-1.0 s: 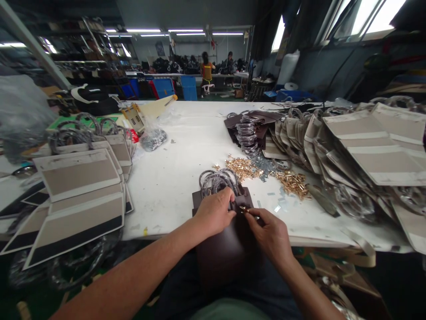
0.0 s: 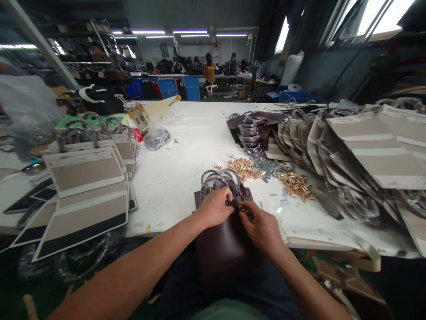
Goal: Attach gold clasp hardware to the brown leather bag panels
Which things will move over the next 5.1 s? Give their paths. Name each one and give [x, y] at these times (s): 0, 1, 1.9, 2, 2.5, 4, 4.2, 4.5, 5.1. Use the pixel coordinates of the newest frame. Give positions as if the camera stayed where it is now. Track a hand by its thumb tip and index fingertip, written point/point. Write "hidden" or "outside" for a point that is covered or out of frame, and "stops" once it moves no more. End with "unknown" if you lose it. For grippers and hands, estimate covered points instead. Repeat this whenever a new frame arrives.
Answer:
left hand: [230, 209]/[229, 202] [233, 205]/[230, 202] [232, 204]/[225, 198] [232, 204]/[225, 198] [233, 204]/[224, 197] [234, 205]/[230, 208] [229, 210]/[230, 210] [206, 236]/[207, 228] [232, 247]/[236, 237]
right hand: [243, 213]/[240, 205] [244, 212]/[240, 204] [244, 210]/[243, 204] [244, 210]/[244, 204] [244, 212]/[244, 207] [241, 208]/[241, 204] [245, 214]/[245, 207] [266, 191]/[265, 188] [257, 186]/[254, 186]

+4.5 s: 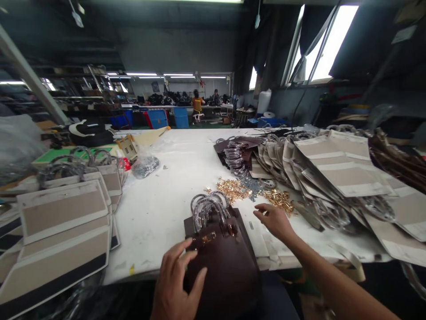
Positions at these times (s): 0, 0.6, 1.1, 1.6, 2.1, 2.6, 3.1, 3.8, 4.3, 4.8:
brown leather bag panel with beige lining and straps: [224, 265] [224, 265] [224, 265] [224, 265] [224, 265] [224, 265] [224, 265] [224, 265] [210, 276] [220, 269]
gold clasp: hidden [244, 208] [227, 267] [225, 257] [225, 259] [227, 263] [226, 261] [223, 263] [197, 277] [227, 235]
left hand: [197, 267]/[198, 257] [224, 276]/[227, 263] [227, 273]/[230, 255] [226, 264]/[227, 250] [226, 263]/[229, 257] [227, 268]/[231, 261] [225, 269]/[228, 256] [217, 273]/[216, 254] [202, 261]/[186, 244] unknown
right hand: [254, 211]/[253, 209] [244, 207]/[242, 207] [229, 259]/[226, 259] [230, 260]/[230, 257] [227, 262]/[233, 267] [237, 276]/[232, 277] [233, 260]/[233, 264] [225, 268]/[222, 261] [199, 280]/[195, 272] [229, 237]/[223, 231]

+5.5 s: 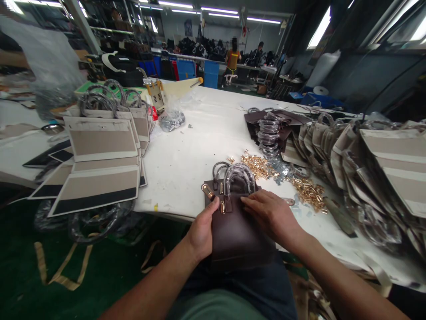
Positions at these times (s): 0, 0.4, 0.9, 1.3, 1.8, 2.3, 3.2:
brown leather bag panel with beige lining and straps: [240, 232] [235, 228] [233, 222] [233, 221] [233, 220] [232, 223] [230, 224]
gold clasp: hidden hidden [242, 202] [242, 204] hidden hidden [246, 211]
left hand: [220, 198]/[240, 202] [219, 197]/[238, 200] [219, 195]/[237, 196] [219, 196]/[236, 196] [221, 196]/[236, 195] [219, 197]/[232, 196] [221, 197]/[228, 196]
right hand: [247, 208]/[239, 201] [247, 208]/[239, 201] [245, 203]/[240, 197] [244, 206]/[241, 206] [240, 205]/[241, 207] [239, 208]/[239, 210] [245, 209]/[244, 211]

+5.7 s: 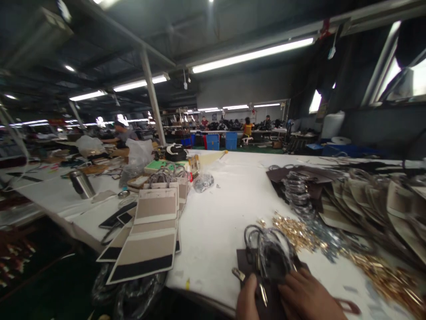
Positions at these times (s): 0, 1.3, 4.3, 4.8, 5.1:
brown leather bag panel with beige lining and straps: [273, 300] [292, 312] hidden hidden outside
left hand: [256, 264]/[262, 269] [271, 275]/[272, 278] unknown
right hand: [281, 286]/[288, 298] [289, 286]/[286, 287] unknown

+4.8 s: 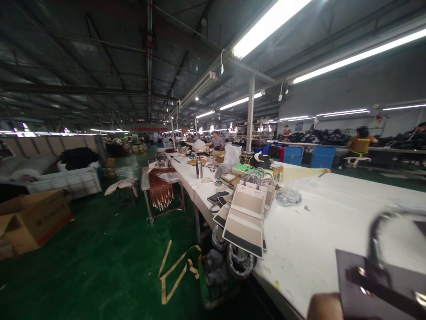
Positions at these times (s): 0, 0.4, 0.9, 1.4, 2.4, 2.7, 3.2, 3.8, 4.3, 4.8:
brown leather bag panel with beige lining and straps: hidden outside [314, 256] [282, 203] [282, 203] [255, 206] [254, 196] [255, 202] [252, 205] [252, 205]
stack of beige-lined bag panels: [245, 216] [245, 216] [245, 216] [245, 216] [245, 216] [243, 220] [245, 205] [250, 208] [254, 212] [254, 212]

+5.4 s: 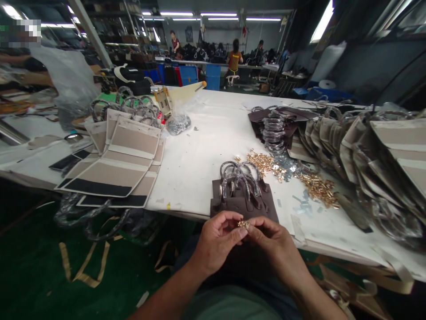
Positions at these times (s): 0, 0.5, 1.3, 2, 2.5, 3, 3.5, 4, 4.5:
gold clasp: [243, 225] [246, 230] [252, 234] [252, 238] [256, 243] [253, 220] [246, 206] [246, 203] [244, 203]
brown leather bag panel with wrapped handles: [244, 219] [244, 219] [244, 219] [244, 219] [244, 219] [244, 219] [237, 223] [232, 216] [230, 217]
left hand: [246, 230]/[242, 221] [250, 239]/[246, 232] [257, 243]/[251, 236] [254, 245]/[251, 238] [256, 249]/[256, 244] [237, 229]/[229, 210] [230, 215]/[229, 207] [233, 205]/[239, 203] [232, 204]/[237, 202]
right hand: [247, 226]/[245, 230] [254, 237]/[251, 236] [259, 243]/[260, 247] [261, 240]/[260, 238] [264, 239]/[263, 247] [255, 225]/[252, 221] [249, 210]/[246, 207] [249, 208]/[242, 204] [248, 208]/[241, 203]

